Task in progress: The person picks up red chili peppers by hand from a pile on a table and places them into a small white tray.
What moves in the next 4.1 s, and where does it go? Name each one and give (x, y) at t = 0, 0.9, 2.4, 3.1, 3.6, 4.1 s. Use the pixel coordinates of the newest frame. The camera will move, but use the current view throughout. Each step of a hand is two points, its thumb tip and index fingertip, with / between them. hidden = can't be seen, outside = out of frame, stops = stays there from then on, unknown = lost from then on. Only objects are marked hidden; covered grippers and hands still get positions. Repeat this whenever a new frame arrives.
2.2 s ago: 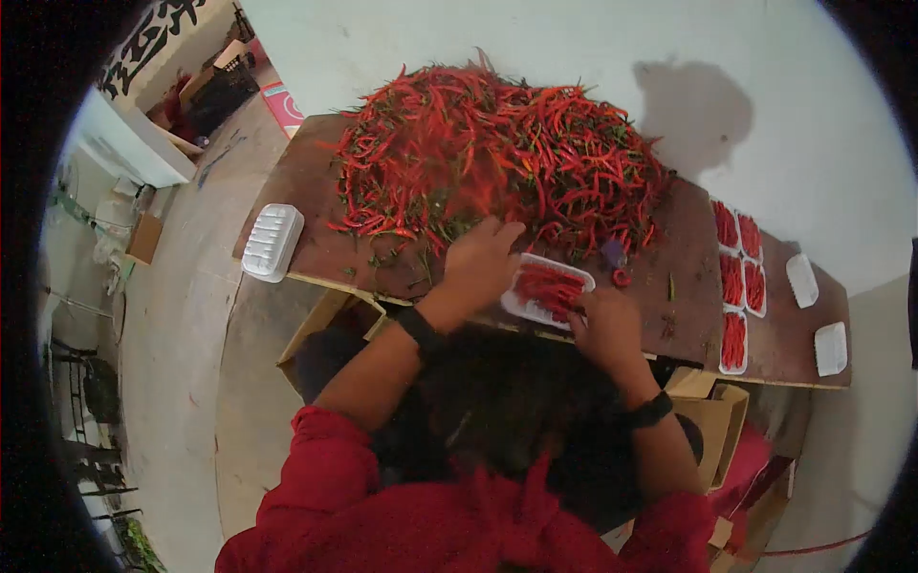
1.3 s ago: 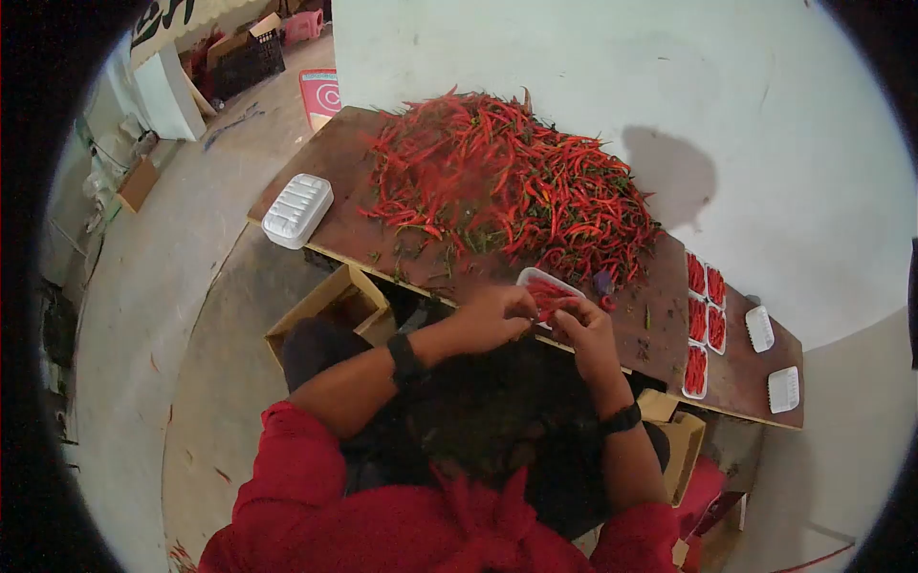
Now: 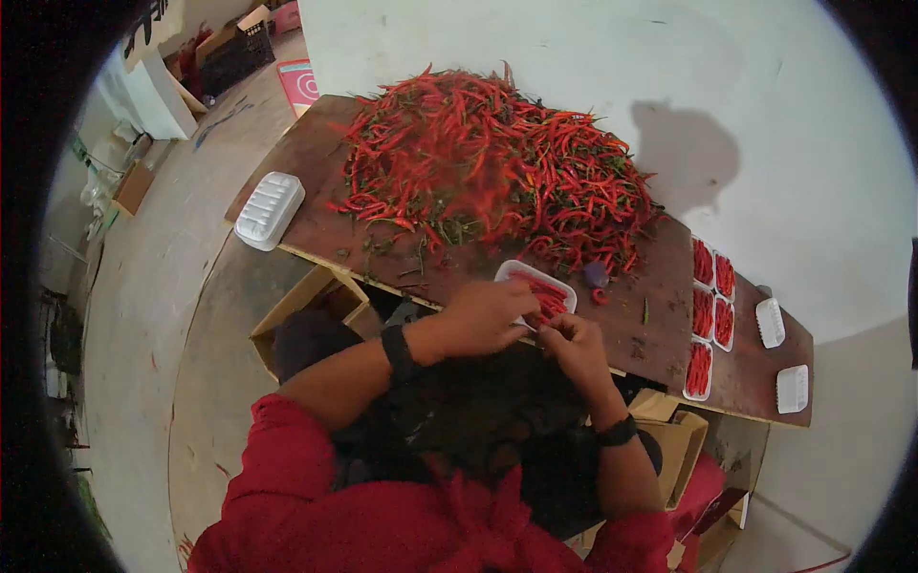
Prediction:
red chili pepper: (536, 321) (535, 305) (532, 303) (532, 303) hidden hidden
left hand: (522, 331)/(527, 317) (500, 311)/(503, 306) (510, 299)/(513, 293) (510, 300)/(519, 291) (513, 256)/(518, 248) (485, 239)/(486, 222)
right hand: (543, 329)/(545, 333) (549, 325)/(552, 315) (544, 319)/(547, 306) stops

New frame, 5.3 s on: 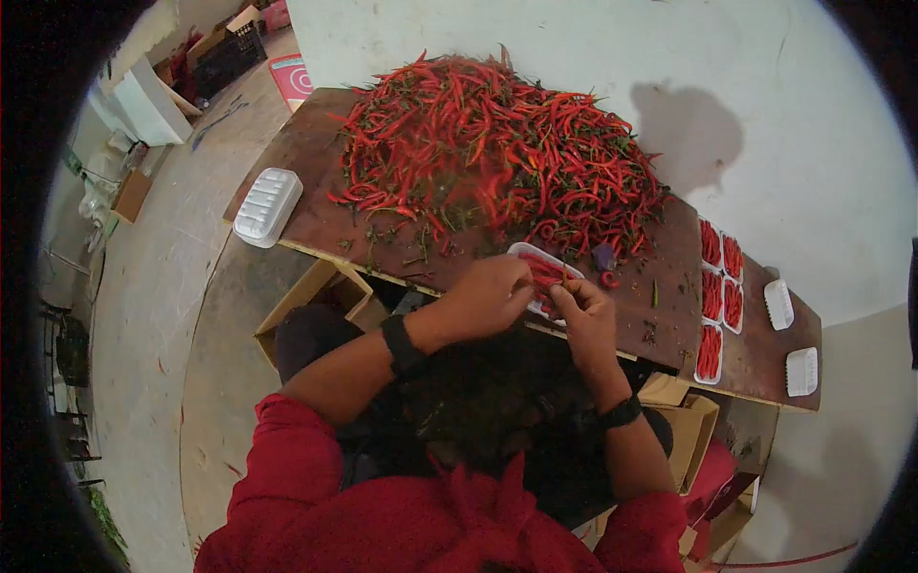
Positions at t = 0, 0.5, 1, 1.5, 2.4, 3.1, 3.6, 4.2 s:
red chili pepper: (548, 284) (615, 303) hidden hidden hidden hidden hidden hidden
red chili pepper: hidden hidden (516, 218) (555, 278) (547, 280) (539, 295) (550, 292) (547, 298)
left hand: (528, 291)/(525, 285) (514, 313)/(511, 305) (512, 234)/(511, 212) (544, 289)/(556, 263) (524, 300)/(520, 292) (534, 306)/(537, 288) stops
right hand: (556, 288)/(551, 292) (618, 295)/(613, 297) (702, 411)/(708, 416) (608, 315)/(595, 319) (555, 283)/(548, 281) (541, 314)/(543, 298) (548, 306)/(547, 296) (557, 314)/(563, 303)

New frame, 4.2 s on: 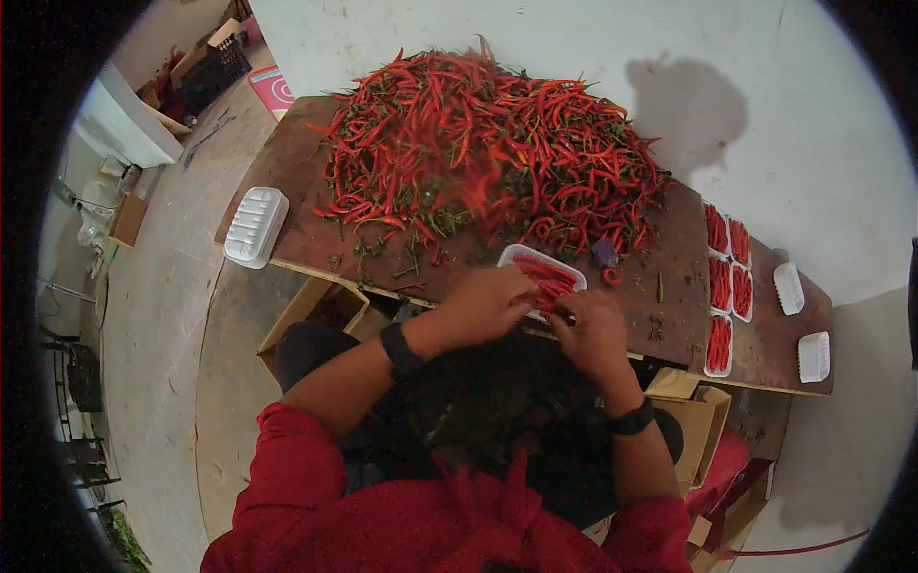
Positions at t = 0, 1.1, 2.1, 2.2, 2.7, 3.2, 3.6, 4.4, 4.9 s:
red chili pepper: hidden hidden hidden hidden hidden hidden (435, 208) (501, 293) (531, 315)
left hand: (529, 308)/(534, 291) (516, 295)/(518, 287) (515, 276)/(529, 253) (507, 274)/(522, 248) (476, 254)/(490, 238) (425, 239)/(428, 233) (428, 233)/(427, 229) (496, 280)/(501, 274) (522, 327)/(525, 309)
right hand: (555, 320)/(562, 307) (558, 321)/(562, 311) (552, 315)/(558, 307) (552, 313)/(558, 306) (551, 313)/(556, 306) (563, 309)/(567, 302) (545, 312)/(552, 304) (506, 312)/(504, 303) (518, 322)/(516, 316)

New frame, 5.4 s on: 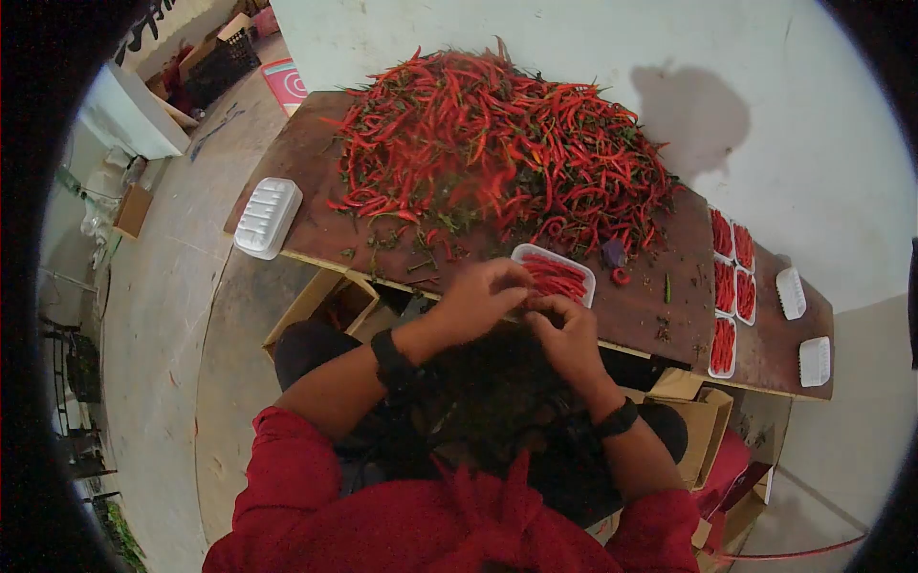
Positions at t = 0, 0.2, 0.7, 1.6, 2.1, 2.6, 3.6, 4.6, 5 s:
red chili pepper: (528, 299) (529, 300) (530, 302) (529, 301) (518, 303) (549, 302) (545, 299) hidden hidden
red chili pepper: hidden hidden hidden hidden hidden hidden hidden (484, 235) (535, 279)
left hand: (523, 292)/(527, 284) (522, 292)/(526, 285) (524, 290)/(530, 286) (521, 287)/(531, 287) (521, 295)/(531, 287) (519, 299)/(528, 293) (523, 298)/(526, 288) (471, 242)/(470, 228) (522, 292)/(515, 274)
right hand: (530, 316)/(529, 306) (535, 315)/(536, 306) (540, 315)/(541, 309) (538, 317)/(539, 311) (512, 375)/(508, 369) (574, 318)/(574, 307) (564, 309)/(567, 298) (562, 310)/(569, 301) (547, 295)/(551, 287)

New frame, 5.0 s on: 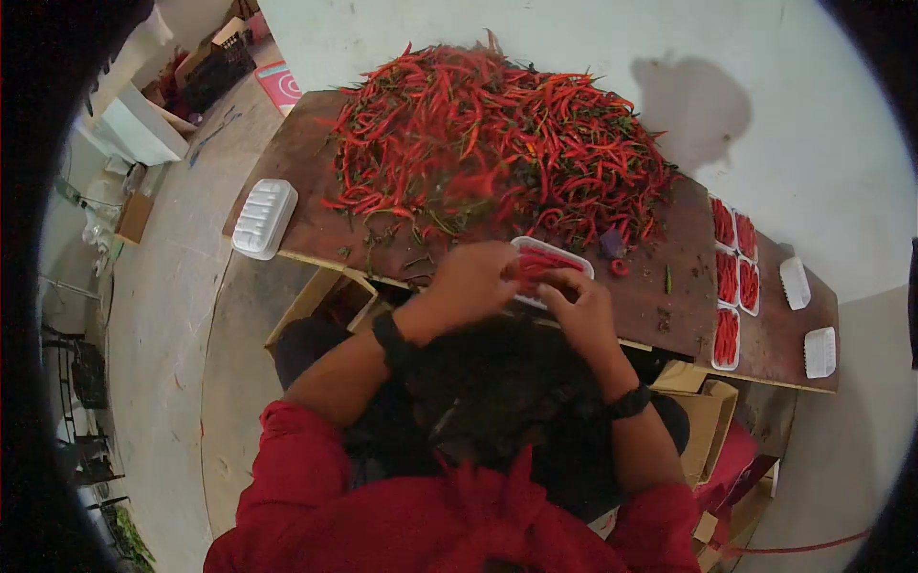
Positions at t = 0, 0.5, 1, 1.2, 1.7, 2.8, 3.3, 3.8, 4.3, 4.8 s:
red chili pepper: (531, 272) (548, 283) (540, 290) (530, 307) (544, 293) (563, 285) (547, 295) (544, 290) (541, 295) hidden
left hand: (518, 286)/(510, 268) (521, 298)/(522, 287) (524, 299)/(519, 290) (525, 298)/(520, 293) (530, 294)/(531, 288) (530, 317)/(524, 320) (533, 322)/(531, 314) (520, 291)/(514, 284) (523, 295)/(524, 288) (523, 300)/(526, 288)
right hand: (543, 288)/(547, 280) (557, 279)/(552, 279) (552, 293)/(552, 284) (537, 313)/(534, 301) (561, 297)/(554, 293) (571, 283)/(555, 281) (558, 291)/(547, 289) (571, 306)/(574, 295) (558, 312)/(560, 304) (558, 313)/(561, 301)

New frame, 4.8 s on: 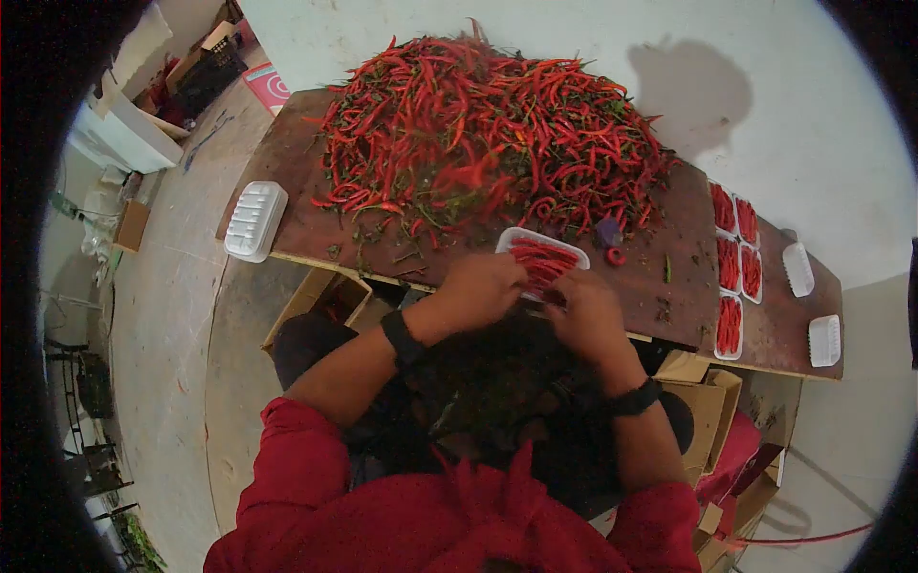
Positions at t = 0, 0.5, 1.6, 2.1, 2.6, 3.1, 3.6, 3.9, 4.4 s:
red chili pepper: hidden hidden hidden (465, 228) (517, 277) (529, 278) (542, 275) (537, 288) (648, 304)
left hand: (515, 293)/(519, 281) (519, 295)/(522, 288) (498, 265)/(500, 256) (463, 243)/(462, 229) (511, 272)/(511, 268) (523, 281)/(525, 280) (518, 292)/(519, 284) (524, 295)/(518, 289) (503, 228)/(498, 202)
right hand: (552, 305)/(555, 292) (560, 304)/(563, 294) (564, 299)/(566, 290) (565, 292)/(568, 284) (536, 297)/(541, 284) (525, 295)/(524, 289) (541, 282)/(537, 277) (538, 296)/(542, 283) (631, 305)/(639, 292)

